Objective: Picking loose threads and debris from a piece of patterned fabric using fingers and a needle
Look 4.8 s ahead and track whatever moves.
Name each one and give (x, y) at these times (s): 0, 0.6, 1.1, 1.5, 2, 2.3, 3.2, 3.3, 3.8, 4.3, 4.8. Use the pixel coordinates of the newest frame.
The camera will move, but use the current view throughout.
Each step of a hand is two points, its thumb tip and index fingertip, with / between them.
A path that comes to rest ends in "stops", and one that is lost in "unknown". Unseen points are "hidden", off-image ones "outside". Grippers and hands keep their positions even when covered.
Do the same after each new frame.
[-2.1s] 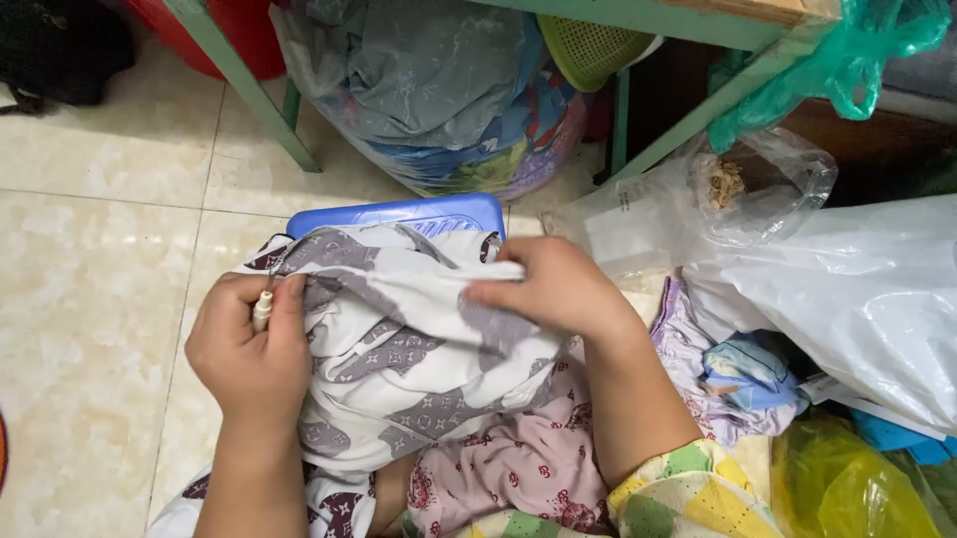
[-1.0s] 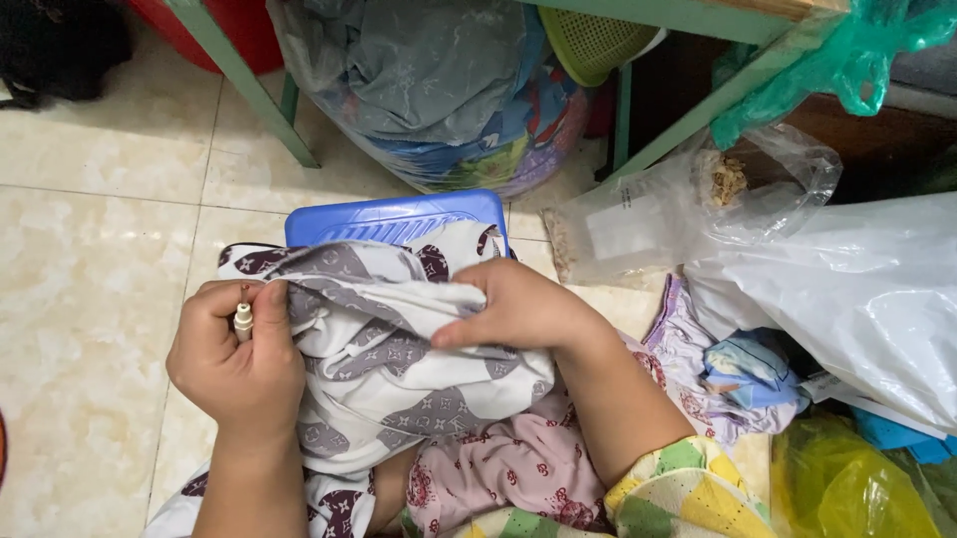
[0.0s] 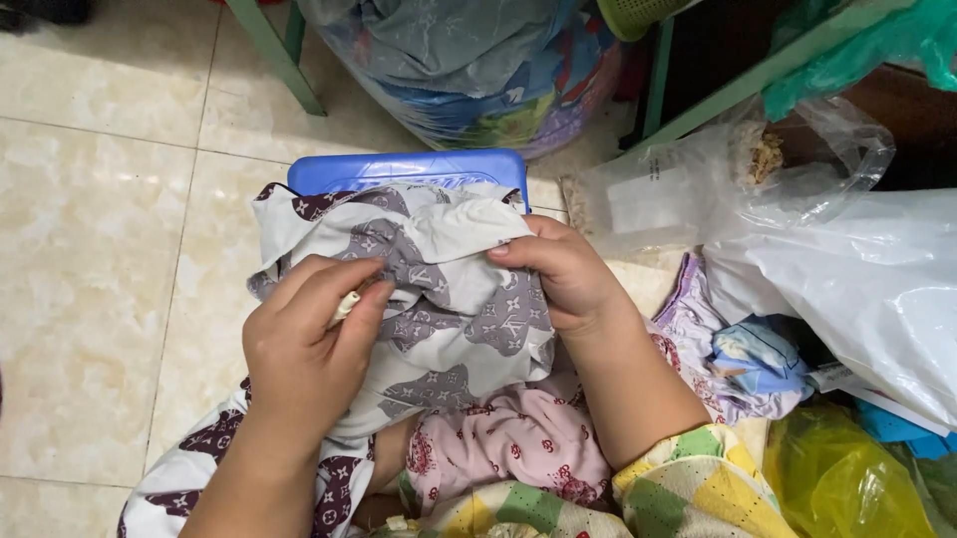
white fabric with purple monogram pattern: (419, 306) (417, 305) (413, 299) (393, 283) (391, 283) (391, 283) (392, 280) (391, 277) (387, 274) (393, 299) (386, 275)
cream-handled seam ripper needle: (350, 300) (368, 300) (360, 298) (405, 318) (403, 315) (404, 314) (399, 314) (403, 308) (397, 303) (236, 333) (391, 304)
left hand: (385, 276)/(383, 261) (404, 283)/(412, 271) (392, 272)/(397, 259) (409, 324)/(410, 297) (407, 323)/(409, 295) (409, 324)/(407, 297) (404, 325)/(398, 292) (408, 317)/(406, 287) (404, 309)/(399, 283) (243, 351)/(230, 325) (393, 312)/(394, 285)
right hand: (505, 254)/(487, 243) (511, 241)/(484, 237) (475, 273)/(464, 249) (487, 280)/(470, 256) (481, 281)/(466, 257) (484, 278)/(467, 257) (493, 265)/(470, 246) (492, 264)/(471, 242) (490, 266)/(466, 243) (496, 259)/(469, 243) (493, 267)/(468, 248)

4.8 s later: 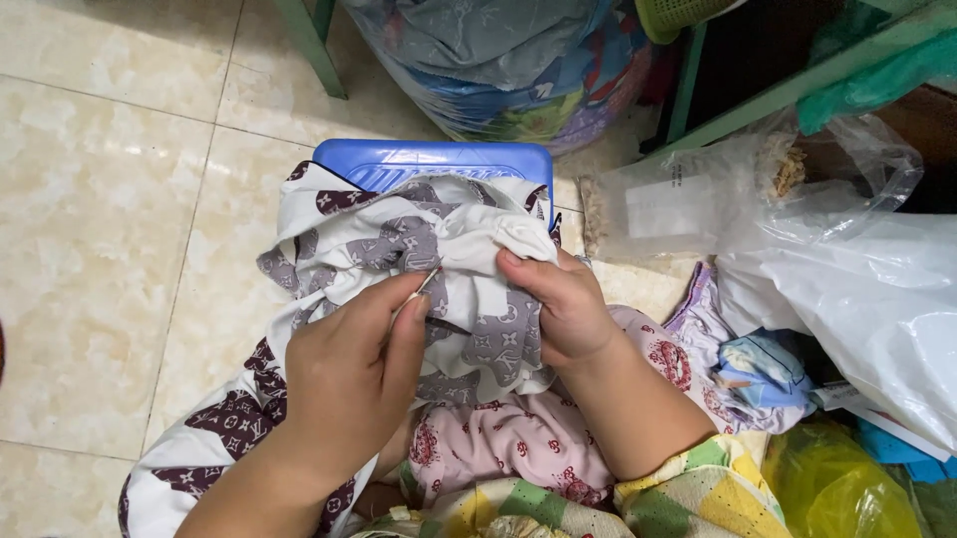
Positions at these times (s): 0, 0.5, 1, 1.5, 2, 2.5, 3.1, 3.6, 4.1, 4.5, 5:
white fabric with purple monogram pattern: (404, 266) (408, 289) (402, 267) (400, 262) (401, 261) (402, 261) (404, 260) (410, 289) (401, 263) (400, 260) (406, 288)
cream-handled seam ripper needle: (414, 296) (240, 304) (412, 301) (409, 294) (413, 294) (413, 290) (414, 290) (353, 287) (406, 297) (410, 291) (347, 301)
left hand: (415, 304)/(418, 277) (235, 316)/(227, 286) (415, 307)/(415, 280) (414, 298)/(413, 274) (417, 299)/(417, 275) (417, 297)/(417, 274) (417, 297)/(417, 274) (362, 297)/(364, 268) (412, 302)/(412, 275) (414, 298)/(413, 271) (351, 306)/(346, 278)
right hand: (514, 265)/(487, 244) (513, 266)/(490, 237) (513, 263)/(492, 225) (512, 263)/(491, 228) (513, 263)/(489, 230) (513, 262)/(487, 232) (512, 260)/(490, 234) (513, 263)/(485, 243) (516, 259)/(491, 242) stops

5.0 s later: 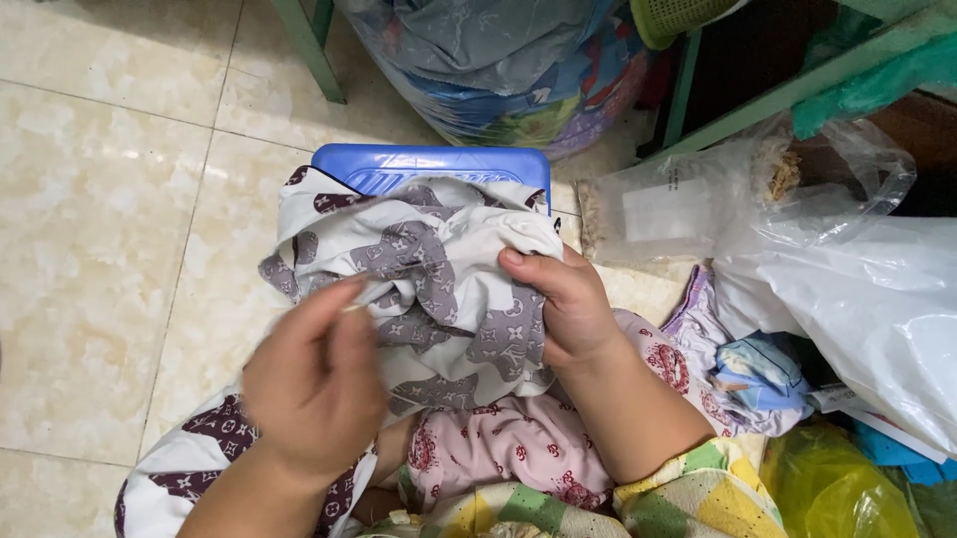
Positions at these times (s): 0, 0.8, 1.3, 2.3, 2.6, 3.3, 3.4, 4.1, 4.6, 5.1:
white fabric with purple monogram pattern: (410, 291) (406, 267) (416, 287) (424, 296) (422, 303) (437, 311) (436, 307) (436, 307) (437, 308) (438, 292)
cream-handled seam ripper needle: (353, 305) (414, 297) (383, 289) (314, 313) (293, 320) (371, 271) (353, 276) (319, 279) (322, 267) (386, 301)
left hand: (357, 310)/(352, 282) (412, 305)/(412, 281) (384, 298)/(380, 266) (439, 441)/(457, 406) (293, 331)/(302, 304) (405, 276)/(410, 266) (395, 274)/(401, 274) (352, 233)/(358, 242) (354, 229)/(359, 234) (396, 307)/(411, 265)
right hand: (518, 267)/(497, 245) (519, 266)/(496, 242) (516, 268)/(495, 240) (494, 267)/(471, 256) (497, 257)/(477, 238) (535, 245)/(516, 234) (540, 244)/(521, 231) (541, 247)/(505, 231) (494, 280)/(498, 242) (523, 257)/(517, 223)

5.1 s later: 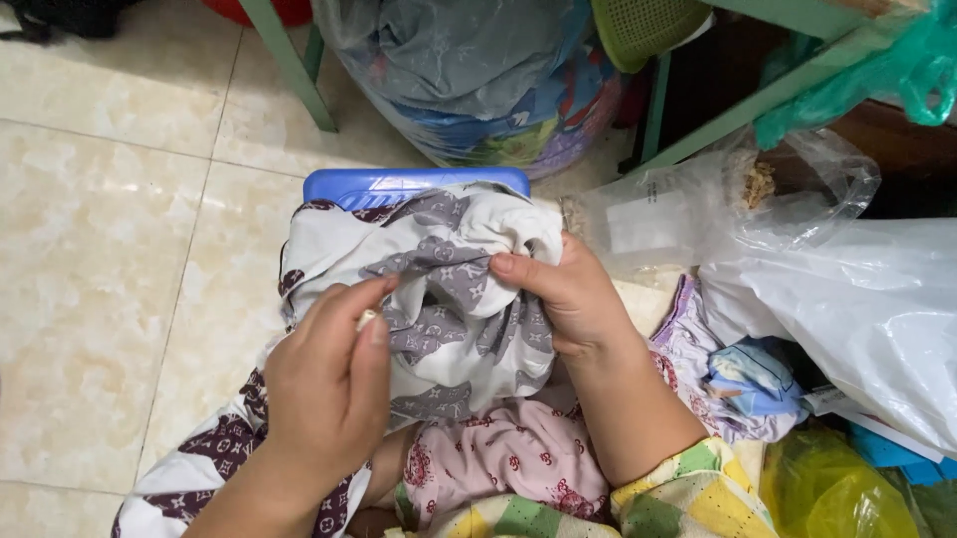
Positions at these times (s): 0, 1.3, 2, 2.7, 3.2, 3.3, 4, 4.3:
white fabric with purple monogram pattern: (422, 306) (421, 311) (420, 309) (427, 306) (427, 306) (427, 306) (428, 306) (407, 284)
cream-handled seam ripper needle: (368, 317) (365, 299) (366, 285) (383, 306) (380, 303) (380, 304) (382, 305) (415, 341)
left hand: (378, 322)/(390, 281) (396, 305)/(400, 318) (387, 296)/(398, 303) (409, 299)/(418, 314) (405, 300)/(414, 313) (401, 295)/(413, 311) (401, 292)/(409, 291) (427, 350)/(435, 315)
right hand: (501, 268)/(496, 237) (495, 256)/(485, 262) (450, 283)/(441, 271) (465, 271)/(460, 261) (456, 274)/(453, 275) (459, 278)/(451, 281) (467, 279)/(460, 279) (485, 281)/(480, 276)

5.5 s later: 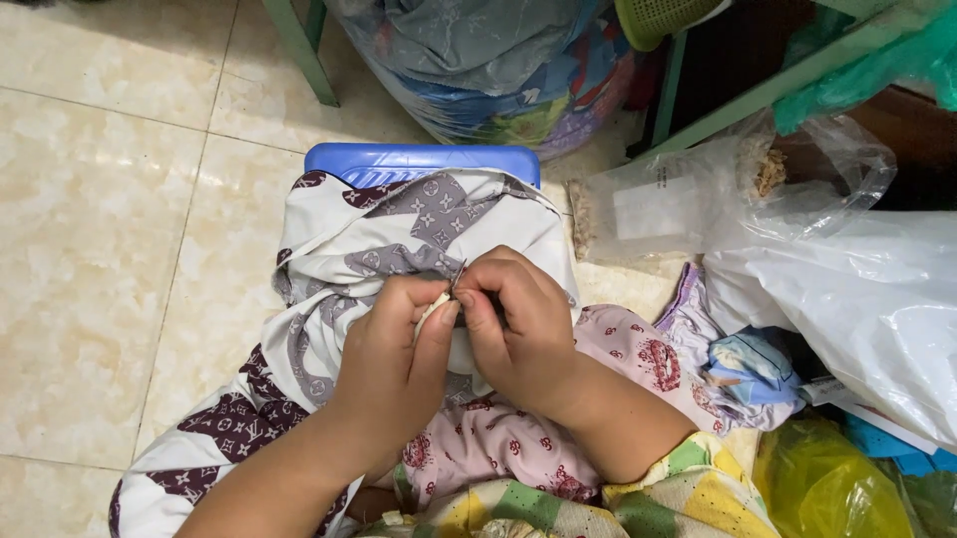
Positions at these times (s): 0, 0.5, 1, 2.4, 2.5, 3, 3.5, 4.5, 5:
white fabric with purple monogram pattern: (407, 265) (417, 261) (449, 289) (467, 278) (467, 283) (420, 301) (417, 279) (405, 282) (397, 260)
cream-handled seam ripper needle: (437, 303) (436, 289) (409, 230) (418, 238) (402, 250) (307, 241) (264, 253) (292, 239) (418, 272)
left hand: (447, 317)/(446, 297) (443, 297)/(452, 281) (412, 241)/(413, 221) (426, 244)/(428, 222) (424, 240)/(427, 229) (356, 227)/(354, 227) (328, 226)/(331, 229) (338, 233)/(309, 181) (403, 307)/(409, 272)
right hand: (463, 297)/(462, 292) (465, 288)/(460, 306) (751, 252)/(737, 249) (718, 170)/(715, 166) (594, 190)/(595, 198) (463, 242)/(483, 234) (512, 145)/(555, 108) (468, 242)/(454, 256) (462, 252)/(448, 263)

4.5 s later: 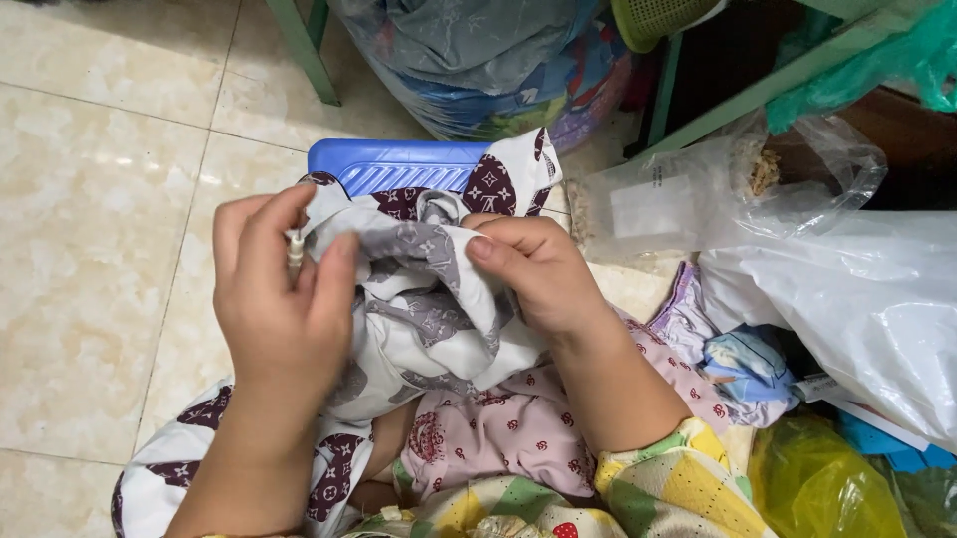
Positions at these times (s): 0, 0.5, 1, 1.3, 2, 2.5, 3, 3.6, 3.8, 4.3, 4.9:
white fabric with purple monogram pattern: (411, 291) (404, 270) (399, 269) (399, 268) (399, 269) (401, 262) (417, 276) (412, 285) (400, 294) (414, 305) (414, 305)
cream-handled seam ripper needle: (296, 250) (426, 283) (419, 276) (422, 277) (422, 271) (423, 269) (387, 282) (342, 297) (241, 298) (220, 394) (382, 387)
left hand: (343, 242)/(312, 190) (411, 318)/(417, 283) (399, 307)/(408, 274) (402, 307)/(412, 275) (401, 305)/(410, 273) (401, 305)/(413, 270) (394, 285)/(402, 255) (378, 268)/(386, 270) (304, 272)/(304, 272) (295, 366)/(291, 364) (430, 380)/(434, 369)
right hand: (475, 249)/(461, 263) (470, 260)/(455, 271) (469, 261)/(453, 273) (468, 261)/(450, 270) (468, 260)/(447, 266) (468, 256)/(445, 260) (464, 257)/(441, 261) (450, 264)/(424, 277) (455, 252)/(429, 268) (397, 374)/(404, 279) (815, 285)/(822, 277)

